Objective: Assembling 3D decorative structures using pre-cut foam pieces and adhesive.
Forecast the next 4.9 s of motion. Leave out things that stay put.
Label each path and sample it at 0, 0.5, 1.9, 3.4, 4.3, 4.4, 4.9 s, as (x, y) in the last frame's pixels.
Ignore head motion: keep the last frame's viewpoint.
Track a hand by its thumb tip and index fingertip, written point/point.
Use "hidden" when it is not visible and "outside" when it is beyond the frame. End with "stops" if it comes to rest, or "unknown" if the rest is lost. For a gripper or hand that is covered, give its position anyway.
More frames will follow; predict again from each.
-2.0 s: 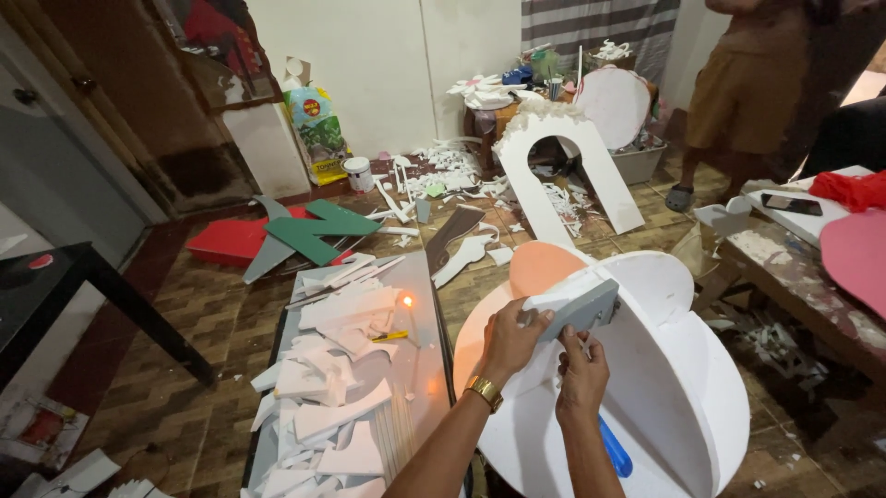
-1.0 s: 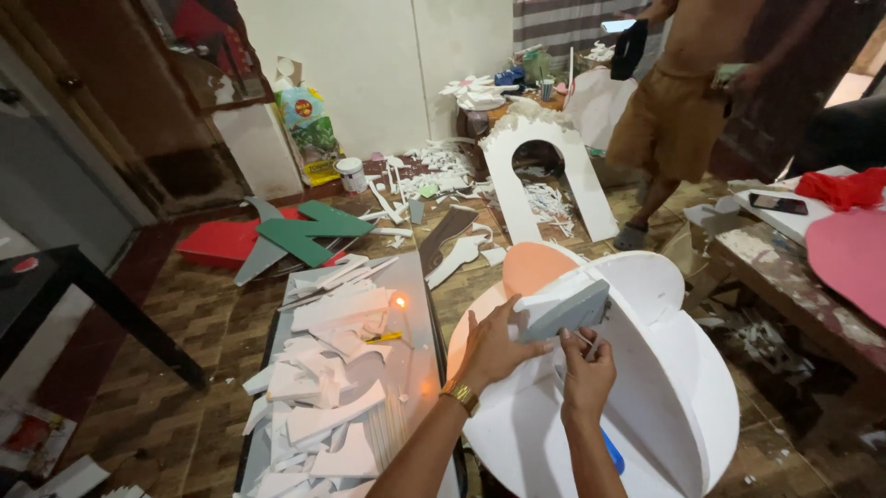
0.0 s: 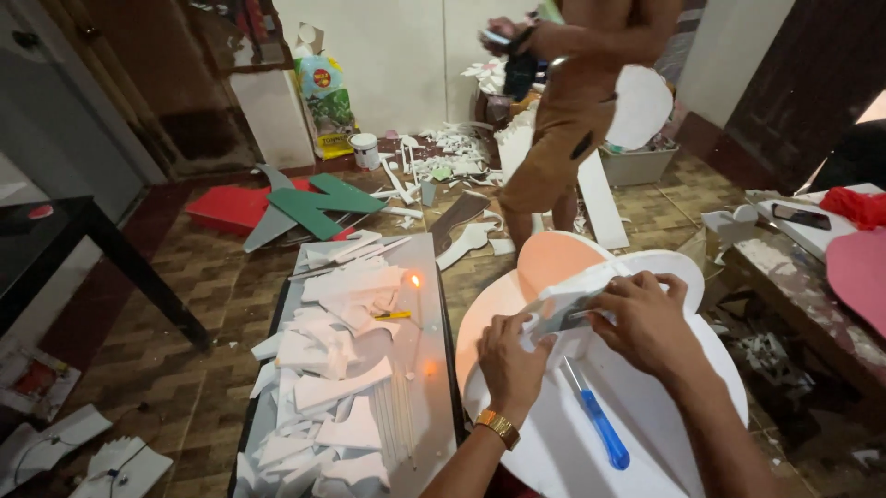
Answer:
grey and white foam piece: (570, 304) (583, 288) (591, 297) stops
thin translucent glue stick: hidden hidden (609, 347) (597, 353) (579, 364) (579, 364) (571, 380)
left hand: (550, 339)/(533, 318) (568, 320)/(529, 276) (556, 333)/(541, 327) (555, 336)/(540, 322) (555, 336)/(544, 331) (554, 334)/(545, 332) (526, 338)/(523, 343)
right hand: (594, 324)/(592, 313) (600, 382)/(586, 380) (590, 331)/(578, 332) (580, 344)/(570, 346) (586, 368)/(568, 363) (585, 366)/(569, 361) (566, 386)/(560, 380)

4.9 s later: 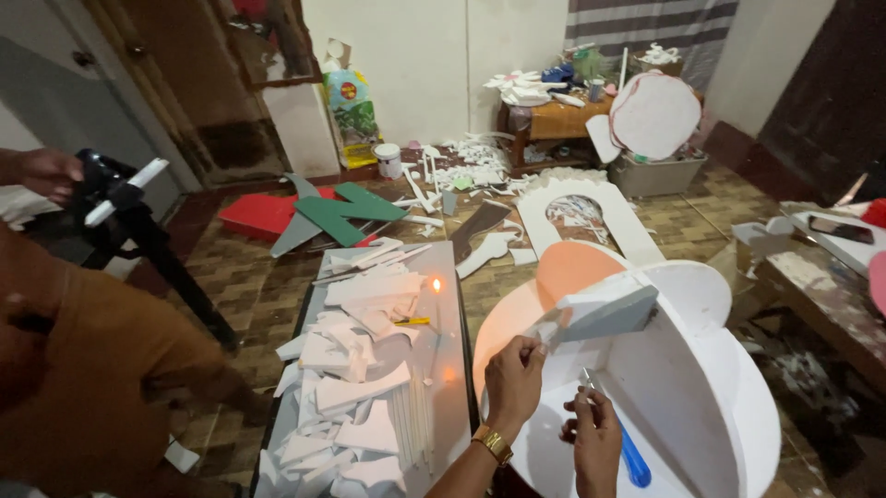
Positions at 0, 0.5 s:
left hand: (541, 349)/(539, 354) (523, 370)/(523, 351)

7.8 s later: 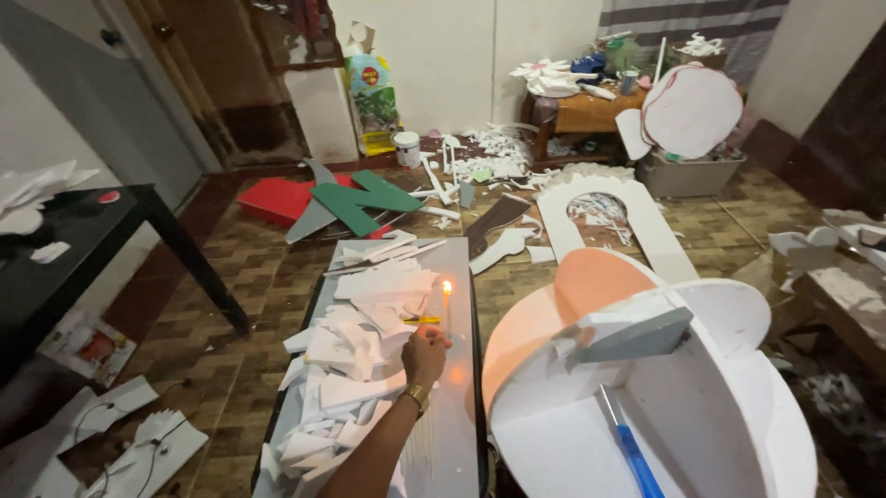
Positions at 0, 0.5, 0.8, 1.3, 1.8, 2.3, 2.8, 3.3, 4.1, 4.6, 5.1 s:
grey and white foam piece: (633, 332) (633, 332) (633, 332) (633, 332) (629, 325) (633, 325) (626, 324) (626, 324) (635, 320) (617, 329) (609, 322)
thin translucent glue stick: (425, 318) (426, 321) (428, 315) (610, 404) (671, 364) (670, 362) (655, 381) (637, 380) hidden hidden hidden
left hand: (442, 337)/(443, 338) (439, 335)/(443, 338) (434, 354)/(439, 347) (588, 456)/(595, 456) (589, 367)/(573, 351) (599, 365)/(585, 352) (598, 358)/(575, 334) (601, 363)/(587, 336) (605, 364)/(593, 350) stops

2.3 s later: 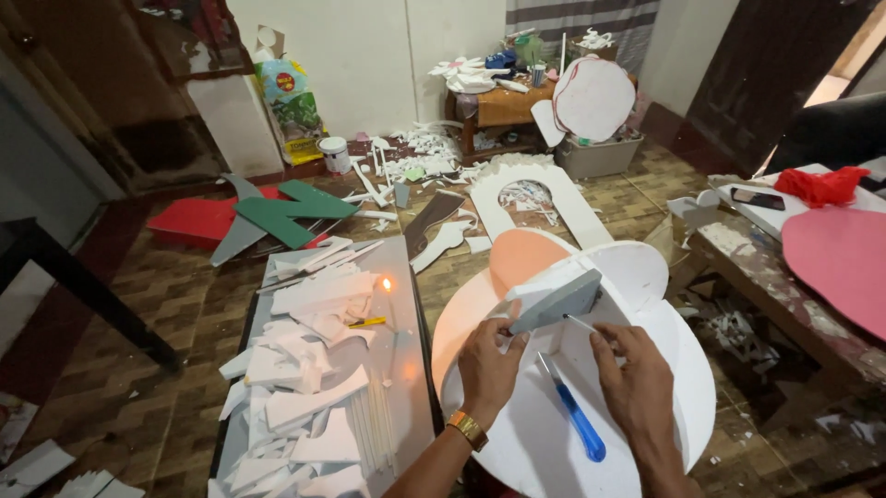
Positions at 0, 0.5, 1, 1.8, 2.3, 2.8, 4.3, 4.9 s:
grey and white foam piece: (555, 297) (550, 297) (549, 297) (556, 292) (542, 303) (535, 298) (558, 290) (558, 285)
thin translucent glue stick: (581, 324) (574, 343) (559, 345) hidden hidden hidden (554, 369) (543, 376)
left hand: (525, 338)/(512, 328) (524, 331)/(502, 313) (527, 336)/(512, 313) (531, 336)/(519, 325) (530, 336)/(521, 329) (529, 336)/(520, 324) (544, 319)/(522, 301) (546, 315)/(513, 282)
right hand: (596, 340)/(595, 333) (581, 358)/(578, 353) (568, 363)/(564, 359) (580, 317)/(571, 304) (580, 301)/(559, 301) (567, 306)/(558, 307) (566, 384)/(555, 317) (559, 378)/(562, 319)

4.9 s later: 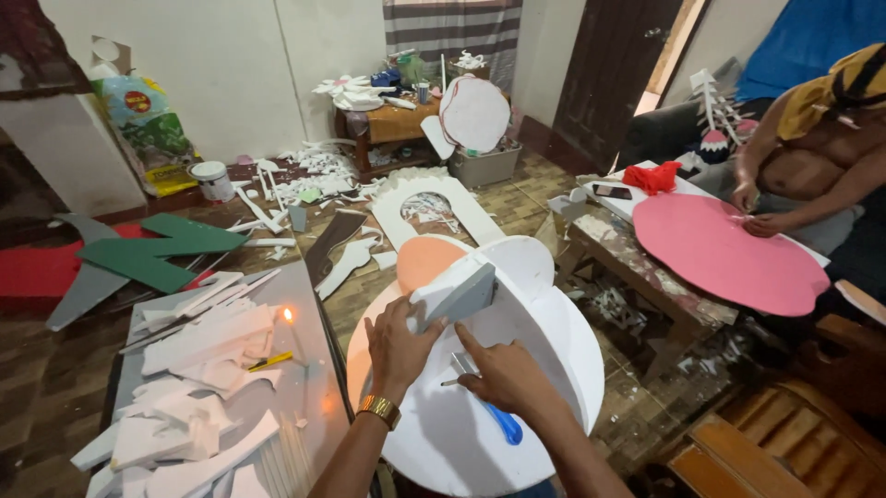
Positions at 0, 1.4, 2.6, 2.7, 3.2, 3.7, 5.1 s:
thin translucent glue stick: (451, 382) (502, 272) stops
left hand: (446, 322)/(412, 296) (447, 321)/(421, 296) (438, 334)/(416, 319) (445, 334)/(421, 323) (447, 313)/(421, 307) (448, 309)/(424, 299) (452, 324)/(419, 306)
right hand: (465, 381)/(462, 324) (493, 287)/(499, 274) (488, 287)/(502, 277) stops

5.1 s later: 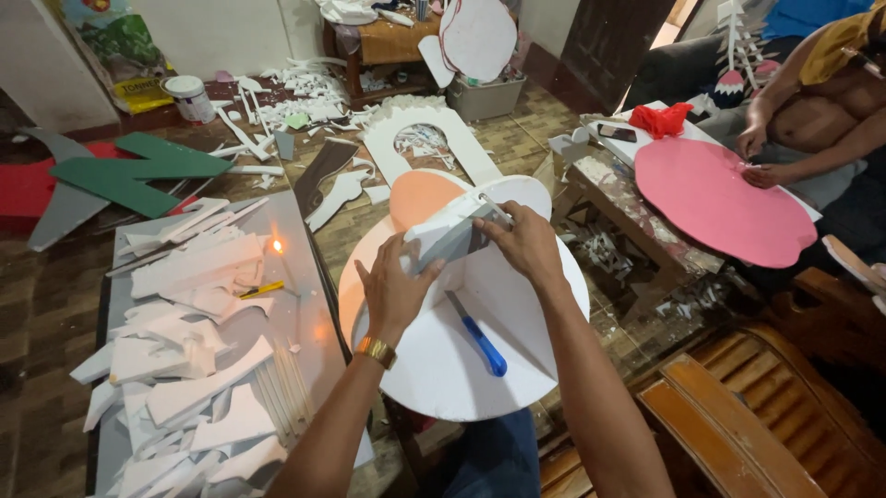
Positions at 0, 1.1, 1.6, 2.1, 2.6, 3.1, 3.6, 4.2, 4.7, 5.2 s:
left hand: (442, 259)/(408, 239) (420, 274)/(408, 262) (449, 254)/(417, 229) (448, 251)/(418, 233) (446, 256)/(416, 235) (448, 255)/(418, 238) (452, 256)/(421, 235) (436, 251)/(416, 232) (445, 245)/(416, 231) (431, 256)/(411, 223)

